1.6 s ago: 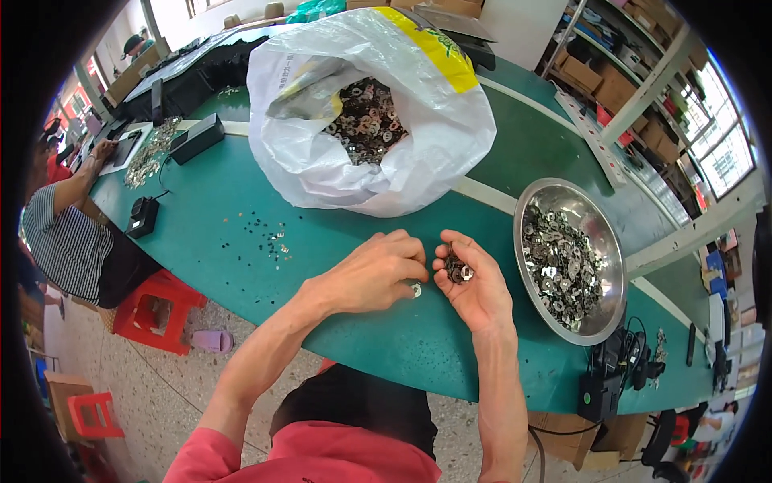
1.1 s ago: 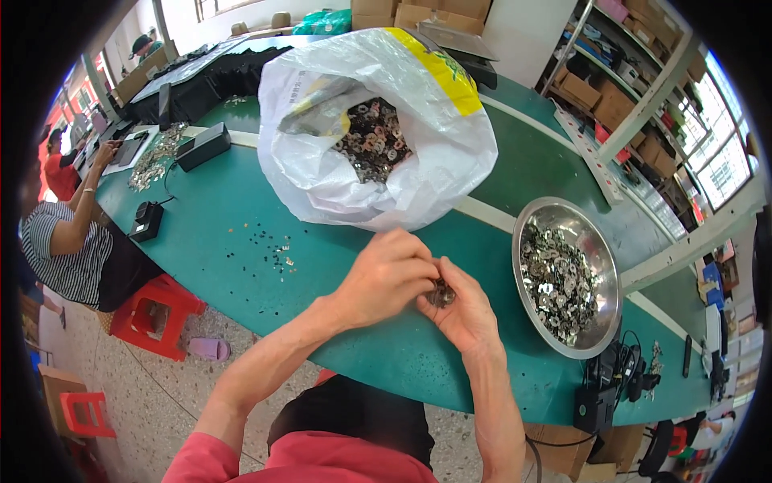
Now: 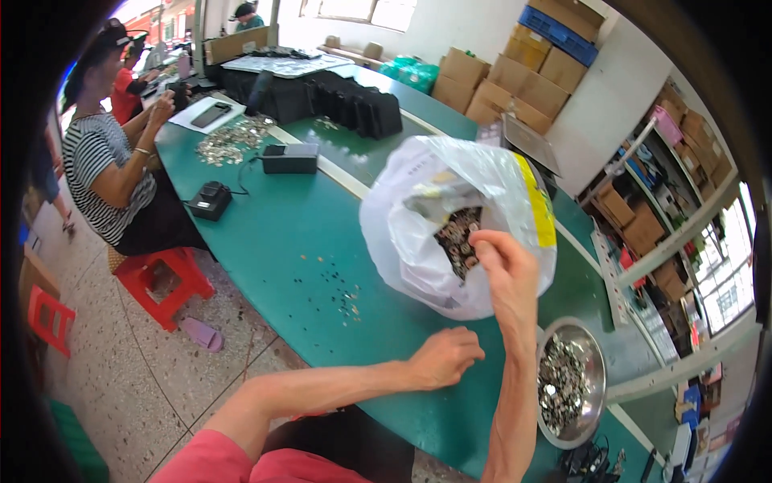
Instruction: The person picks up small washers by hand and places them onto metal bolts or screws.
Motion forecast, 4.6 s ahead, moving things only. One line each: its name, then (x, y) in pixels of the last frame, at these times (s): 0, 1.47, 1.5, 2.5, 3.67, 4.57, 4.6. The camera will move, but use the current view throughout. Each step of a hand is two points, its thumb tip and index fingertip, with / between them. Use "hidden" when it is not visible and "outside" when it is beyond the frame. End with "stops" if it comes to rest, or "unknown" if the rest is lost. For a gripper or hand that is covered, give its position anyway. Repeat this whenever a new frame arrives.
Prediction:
large bunch of metal washers: hidden hidden hidden hidden (504, 272) (483, 365) (481, 364)
left hand: (469, 363)/(478, 358) (475, 373)/(481, 370) (473, 373)/(479, 370) (470, 377)/(478, 375) (468, 363)/(477, 361) (457, 331)/(474, 327) (459, 332)/(475, 327)
right hand: (483, 244)/(475, 241) (439, 245)/(446, 223) (436, 248)/(442, 225) (438, 243)/(445, 235) (508, 229)/(497, 236) (464, 363)/(480, 350) (461, 366)/(480, 350)

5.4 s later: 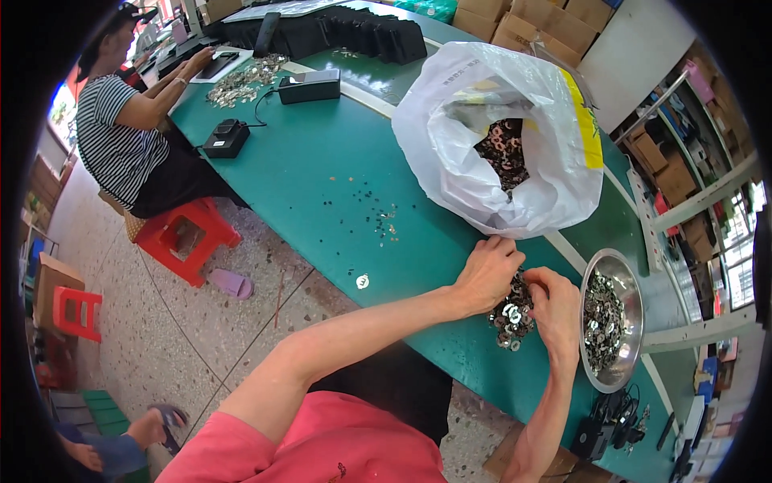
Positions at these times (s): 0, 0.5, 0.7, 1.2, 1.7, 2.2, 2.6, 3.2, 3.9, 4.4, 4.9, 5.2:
left hand: (499, 275)/(518, 260) (503, 273)/(519, 261) (510, 272)/(527, 262) (510, 280)/(524, 271) (503, 268)/(516, 266) (504, 272)/(518, 267) (504, 274)/(510, 271) (517, 268)/(523, 261) (489, 262)/(497, 254) (504, 263)/(511, 258) (497, 256)/(509, 250) (482, 257)/(494, 250)
right hand: (536, 285)/(529, 272) (511, 275)/(511, 268) (423, 258)/(428, 252) (378, 278)/(385, 269) (533, 285)/(537, 285) (508, 301)/(517, 290) (509, 301)/(515, 290) (512, 278)/(524, 269) (530, 278)/(528, 267) (532, 276)/(523, 265) (545, 272)/(528, 270) (538, 269)/(526, 267)

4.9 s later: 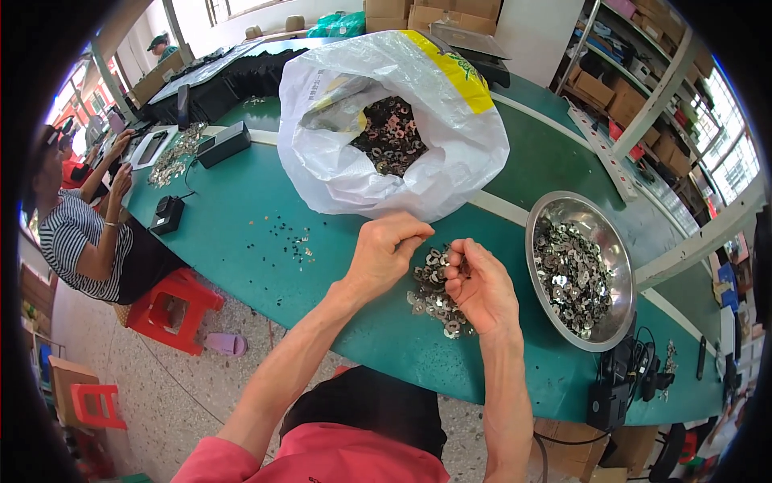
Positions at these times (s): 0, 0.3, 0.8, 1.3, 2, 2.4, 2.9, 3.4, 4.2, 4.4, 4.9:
small stack of metal washers: (462, 266) (461, 266) (458, 266) (456, 266) hidden hidden hidden hidden (442, 274) stops
left hand: (418, 243)/(428, 233) (410, 250)/(421, 238) (447, 260)/(455, 252) (433, 255)/(431, 246) (434, 261)/(430, 256) (448, 264)/(443, 261) (439, 262)/(439, 256) (431, 279)/(429, 273) (435, 251)/(433, 257) (434, 254)/(436, 254) (407, 298)/(412, 286)
right hand: (473, 241)/(455, 246) (465, 241)/(451, 244) (475, 238)/(451, 246) (474, 240)/(456, 249) (478, 240)/(463, 245) (462, 244)/(446, 248) (473, 250)/(462, 240) (483, 238)/(470, 244) (452, 246)/(433, 249) (448, 248)/(435, 246) (446, 260)/(440, 247)

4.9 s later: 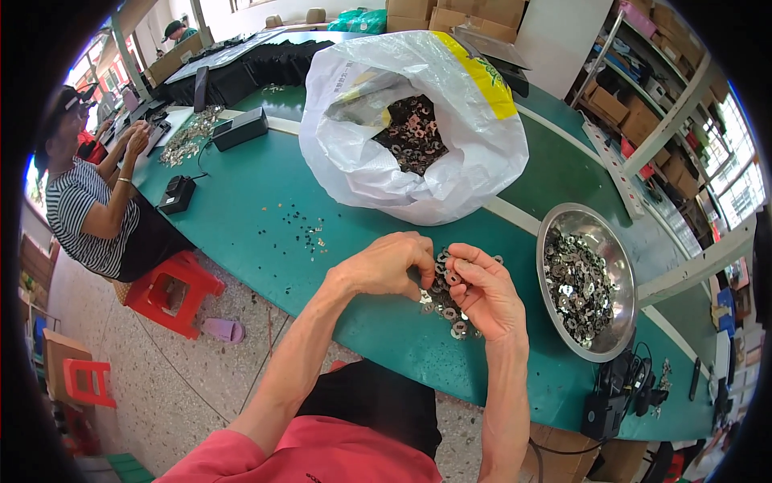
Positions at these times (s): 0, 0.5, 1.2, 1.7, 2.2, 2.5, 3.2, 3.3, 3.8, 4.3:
small stack of metal washers: (455, 277) (465, 276) (451, 275) (470, 271) (471, 276) (472, 279) (457, 283) (461, 283) (471, 274) (464, 275)
left hand: (417, 296)/(423, 285) (422, 285)/(425, 277) (437, 267)/(440, 258) (422, 300)/(429, 286) (432, 273)/(433, 265) (431, 262)/(434, 256) (438, 260)/(442, 255) (441, 262)/(445, 255) (424, 271)/(430, 264) (432, 255)/(436, 252)
right hand: (460, 261)/(455, 248) (467, 254)/(458, 246) (451, 262)/(448, 254) (479, 246)/(469, 248) (474, 250)/(466, 248) (474, 250)/(466, 248) (456, 254)/(446, 252) (459, 254)/(449, 249) (477, 249)/(467, 248) (469, 254)/(460, 248)

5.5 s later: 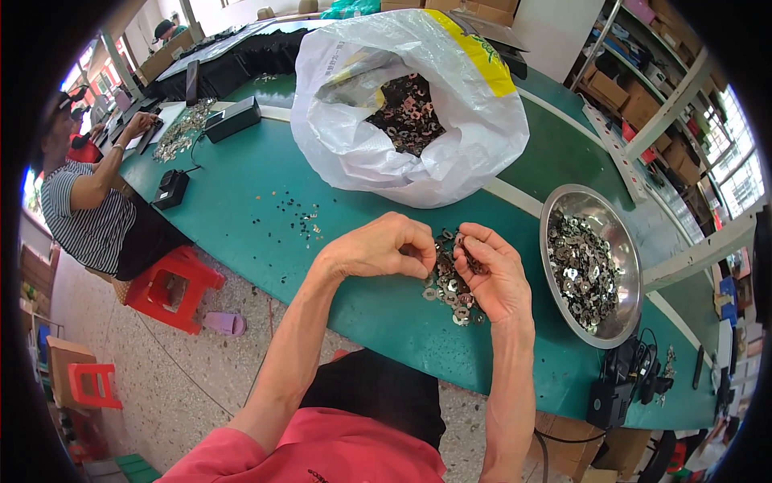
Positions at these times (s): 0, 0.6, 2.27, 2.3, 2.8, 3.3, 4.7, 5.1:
small stack of metal washers: (472, 258) (454, 257) (456, 262) (456, 262) (471, 259) (473, 259) (471, 261) (467, 261)
left hand: (423, 277)/(423, 271) (433, 246)/(431, 242) (432, 250)/(444, 231) (433, 250)/(445, 231) (424, 263)/(432, 249) (418, 263)/(422, 257) (407, 277)/(409, 268) (417, 266)/(415, 256)
right hand: (470, 239)/(464, 229) (459, 235)/(447, 232) (454, 236)/(448, 232) (452, 236)/(447, 233) (474, 233)/(468, 229) (475, 232)/(463, 220) (473, 239)/(463, 223) (468, 240)/(459, 224)

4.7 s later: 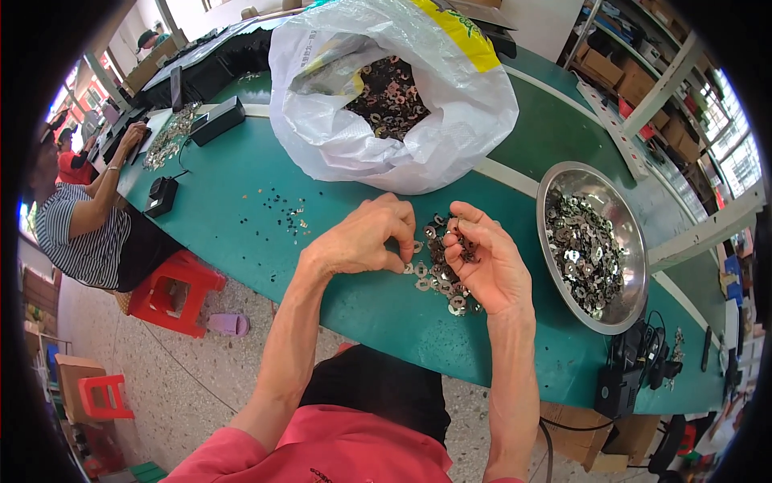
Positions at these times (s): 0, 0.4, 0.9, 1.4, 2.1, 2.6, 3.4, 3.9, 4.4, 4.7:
small stack of metal washers: (466, 248) (462, 248) (446, 253) (468, 246) (448, 253) (471, 247) (473, 252) (452, 255) (476, 246) (474, 246)
left hand: (401, 267)/(402, 258) (410, 255)/(407, 245) (434, 247)/(436, 239) (405, 252)/(412, 240) (430, 238)/(432, 232) (416, 261)/(418, 252) (427, 254)/(427, 246) (439, 228)/(441, 219) (437, 255)/(438, 244) (437, 250)/(432, 245)
right hand: (466, 224)/(456, 208) (461, 225)/(451, 210) (457, 219)/(438, 217) (473, 213)/(457, 213) (455, 217)/(438, 217) (475, 212)/(461, 210) (475, 219)/(465, 216) (449, 226)/(441, 222) (477, 220)/(470, 212) (477, 224)/(471, 210)

